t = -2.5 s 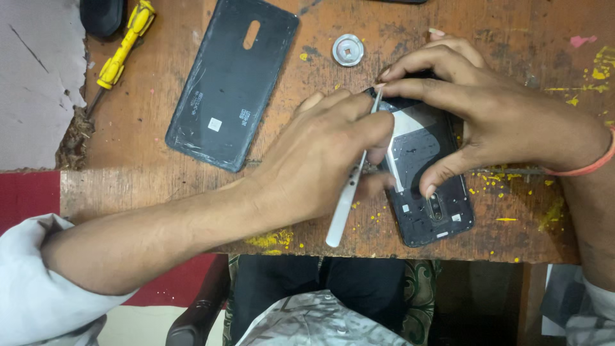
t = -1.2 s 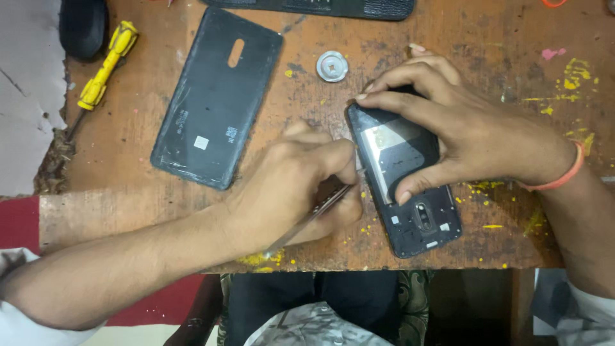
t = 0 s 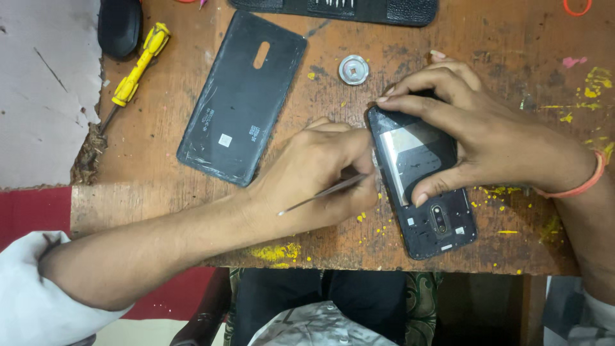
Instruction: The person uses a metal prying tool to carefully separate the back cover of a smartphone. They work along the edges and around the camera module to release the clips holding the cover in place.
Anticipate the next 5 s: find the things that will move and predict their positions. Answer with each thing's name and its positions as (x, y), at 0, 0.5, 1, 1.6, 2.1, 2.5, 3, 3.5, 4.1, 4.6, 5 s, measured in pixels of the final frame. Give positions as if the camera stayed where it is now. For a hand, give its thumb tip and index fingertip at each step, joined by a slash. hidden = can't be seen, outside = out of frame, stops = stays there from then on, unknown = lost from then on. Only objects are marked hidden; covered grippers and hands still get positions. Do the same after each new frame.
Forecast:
left hand: (372, 185)/(357, 177) (369, 179)/(360, 171) (367, 179)/(359, 167) (369, 191)/(359, 179) (365, 182)/(355, 172) (364, 190)/(357, 175) (357, 190)/(350, 176) (353, 186)/(346, 172) (367, 176)/(355, 174) (358, 186)/(351, 178) (358, 188)/(355, 174)
right hand: (426, 213)/(389, 110) (425, 212)/(388, 110) (424, 214)/(384, 108) (425, 213)/(393, 91) (416, 208)/(398, 80) (418, 208)/(400, 79) (420, 207)/(401, 83) (421, 208)/(400, 85) (420, 212)/(382, 105) (422, 212)/(382, 106) (422, 209)/(381, 135)

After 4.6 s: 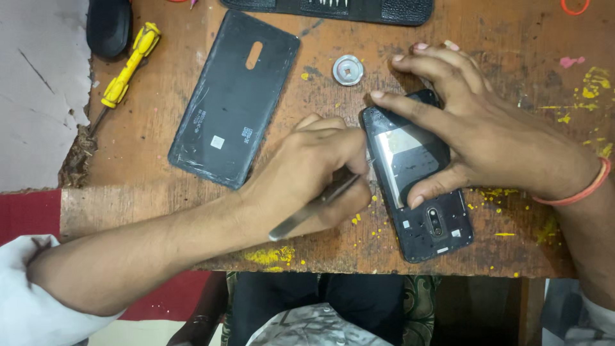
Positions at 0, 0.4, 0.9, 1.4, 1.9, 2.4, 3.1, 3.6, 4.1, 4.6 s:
metal tweezers used as a prying tool: (321, 202) (324, 203) (322, 208) (322, 208) (324, 211) (326, 217) (325, 226) (326, 224) (327, 224) (340, 249)
left hand: (353, 189)/(346, 182) (353, 191)/(350, 178) (361, 194)/(351, 187) (359, 197)/(351, 186) (361, 197)/(355, 191) (361, 205)/(350, 197) (356, 208)/(353, 209) (360, 211)/(353, 197) (359, 211)/(357, 195) (370, 243)/(368, 226)
right hand: (418, 214)/(377, 108) (419, 212)/(376, 137) (414, 210)/(369, 140) (418, 209)/(370, 140) (415, 209)/(369, 138) (420, 210)/(374, 125) (418, 214)/(386, 95) (416, 215)/(384, 93) (415, 212)/(385, 93) (416, 214)/(386, 88)

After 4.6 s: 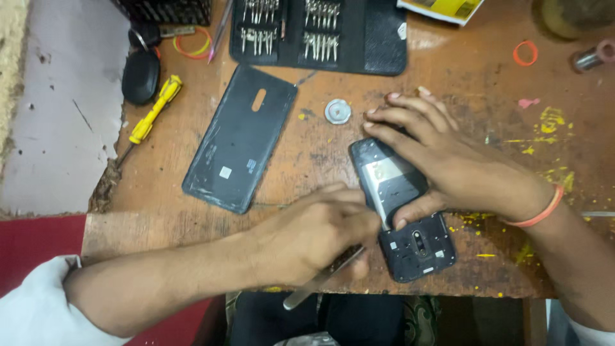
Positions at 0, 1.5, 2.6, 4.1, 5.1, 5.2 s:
metal tweezers used as a prying tool: (332, 269) (309, 201) (313, 193) (311, 218) (322, 106) (326, 104)
left hand: (358, 263)/(356, 247) (341, 185)/(331, 172) (336, 177)/(332, 166) (344, 204)/(336, 195) (352, 145)/(316, 144) (360, 154)/(330, 150)
right hand: (401, 238)/(368, 128) (397, 236)/(366, 134) (397, 233)/(364, 138) (399, 229)/(358, 155) (394, 233)/(361, 138) (395, 234)/(361, 138)

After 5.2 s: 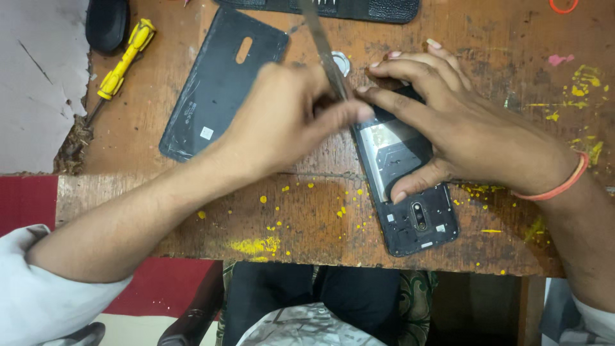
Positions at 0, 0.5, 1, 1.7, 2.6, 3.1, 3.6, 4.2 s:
metal tweezers used as a prying tool: (327, 56) (326, 49) (342, 55) (353, 60) (360, 61) (342, 49) (344, 45) (340, 44)
left hand: (365, 116)/(331, 113) (363, 96)/(320, 101) (376, 112)/(343, 107) (375, 119)/(349, 115) (384, 128)/(361, 119) (370, 94)/(344, 84) (358, 100)/(341, 91) (366, 95)/(361, 70)
right hand: (401, 208)/(367, 98) (403, 207)/(367, 99) (399, 205)/(367, 96) (399, 205)/(365, 102) (398, 205)/(375, 117) (397, 206)/(369, 88) (400, 206)/(367, 93) (397, 205)/(374, 92)

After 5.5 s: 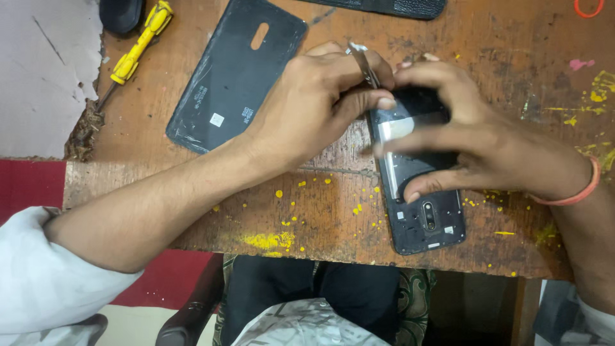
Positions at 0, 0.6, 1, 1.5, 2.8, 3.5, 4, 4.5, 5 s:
metal tweezers used as a prying tool: (367, 70) (368, 72) (312, 95) (320, 139) (312, 134) (317, 166) (333, 205) (326, 221) (322, 221)
left hand: (391, 103)/(387, 80) (394, 103)/(384, 80) (366, 125)/(341, 108) (354, 155)/(348, 129) (368, 142)/(342, 129) (369, 158)/(341, 148) (376, 192)/(349, 193) (384, 205)/(357, 199) (384, 209)/(353, 202)
right hand: (417, 210)/(387, 165) (410, 206)/(383, 145) (419, 209)/(410, 152) (419, 209)/(395, 123) (417, 209)/(387, 114) (417, 211)/(386, 117) (421, 214)/(384, 116) (418, 208)/(381, 115) (425, 208)/(383, 121)

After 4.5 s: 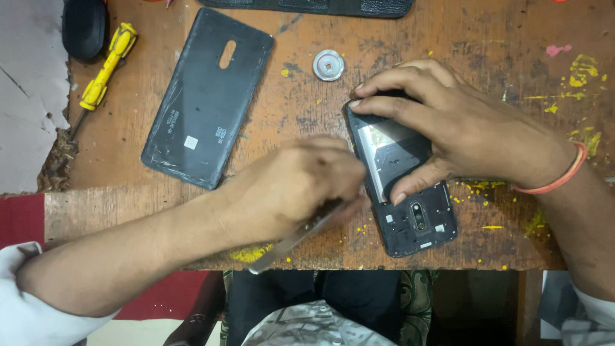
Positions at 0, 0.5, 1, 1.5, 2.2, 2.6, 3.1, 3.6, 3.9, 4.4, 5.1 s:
metal tweezers used as a prying tool: (307, 230) (303, 230) (305, 231) (315, 225) (295, 203) (295, 191) (303, 181) (294, 184) (298, 196) (312, 199) (307, 208)
left hand: (365, 208)/(337, 204) (365, 212)/(333, 208) (364, 206)/(341, 200) (368, 221)/(346, 212) (351, 176)/(318, 173) (352, 171)/(323, 166) (357, 161)/(324, 159) (354, 159)/(312, 163) (365, 210)/(329, 185) (366, 190)/(335, 184) (350, 196)/(346, 183)
right hand: (403, 205)/(357, 114) (410, 205)/(361, 120) (410, 201)/(360, 135) (409, 203)/(360, 132) (401, 205)/(385, 169) (389, 206)/(376, 187) (376, 205)/(371, 189) (370, 201)/(380, 177) (403, 138)/(440, 108) (382, 156)/(367, 102) (379, 160)/(367, 103)

